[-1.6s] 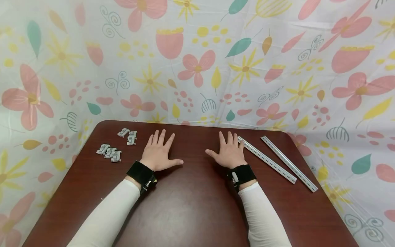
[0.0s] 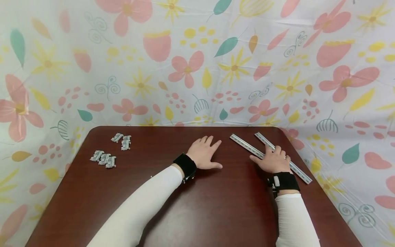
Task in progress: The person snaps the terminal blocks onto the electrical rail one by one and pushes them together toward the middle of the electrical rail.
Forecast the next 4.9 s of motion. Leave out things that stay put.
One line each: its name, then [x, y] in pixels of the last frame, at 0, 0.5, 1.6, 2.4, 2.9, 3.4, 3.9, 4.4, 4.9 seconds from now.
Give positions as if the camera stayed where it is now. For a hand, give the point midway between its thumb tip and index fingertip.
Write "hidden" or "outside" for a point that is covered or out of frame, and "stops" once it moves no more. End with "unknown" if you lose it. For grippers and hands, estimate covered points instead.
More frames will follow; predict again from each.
short slotted metal rail: [259, 154] [259, 154] [257, 155] [240, 153] [226, 152] [213, 149] [201, 150] [190, 152] [181, 157]
left hand: [228, 153] [229, 149] [233, 149] [231, 148] [222, 147] [210, 148] [198, 149] [186, 153] [177, 160]
right hand: [265, 151] [269, 157] [268, 160] [251, 157] [238, 156] [227, 152] [215, 151] [204, 152] [194, 158]

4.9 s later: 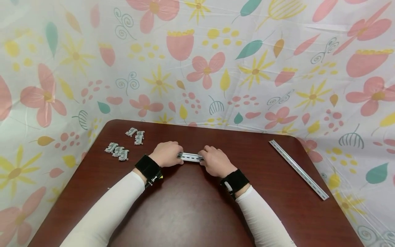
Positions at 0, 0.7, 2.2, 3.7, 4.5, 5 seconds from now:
left hand: [188, 160] [183, 166] [180, 165] [114, 143] [115, 148] [115, 149]

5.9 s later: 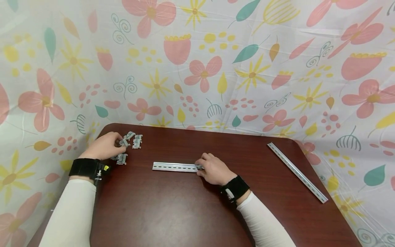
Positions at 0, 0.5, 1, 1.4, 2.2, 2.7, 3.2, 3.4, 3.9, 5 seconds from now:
gray terminal block: [123, 143] [143, 146] [160, 148] [172, 150] [182, 151] [182, 151] [185, 151] [185, 152] [186, 153] [185, 155]
left hand: [130, 144] [149, 147] [165, 150] [178, 151] [188, 153] [188, 153] [188, 152] [188, 151] [187, 151] [187, 156]
right hand: [202, 169] [202, 170] [202, 169] [202, 169] [193, 157] [191, 158] [197, 157] stops

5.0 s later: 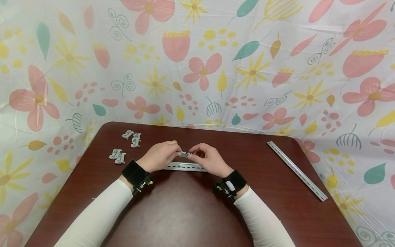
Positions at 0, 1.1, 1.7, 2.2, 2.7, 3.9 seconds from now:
left hand: [187, 155] [188, 153] [188, 155] [187, 157] [180, 167] [177, 168]
right hand: [195, 156] [197, 151] [194, 158] [195, 162] [197, 160] [187, 162]

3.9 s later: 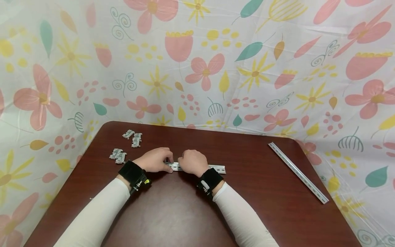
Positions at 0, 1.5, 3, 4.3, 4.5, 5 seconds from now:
left hand: [178, 169] [178, 169] [178, 169] [143, 145] [132, 145] [122, 150]
right hand: [188, 162] [189, 171] stops

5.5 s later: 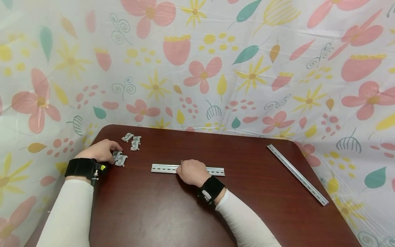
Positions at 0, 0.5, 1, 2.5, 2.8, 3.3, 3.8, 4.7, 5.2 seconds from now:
gray terminal block: [115, 156] [117, 155] [117, 155] [136, 144] [143, 144] [155, 144] [166, 148] [172, 151] [174, 149]
left hand: [123, 156] [124, 155] [123, 156] [144, 146] [150, 145] [161, 145] [174, 149] [179, 153] [176, 147]
right hand: [189, 172] [189, 172] [189, 173] [188, 172] [187, 172] [189, 167] [185, 158] [183, 160] [184, 157]

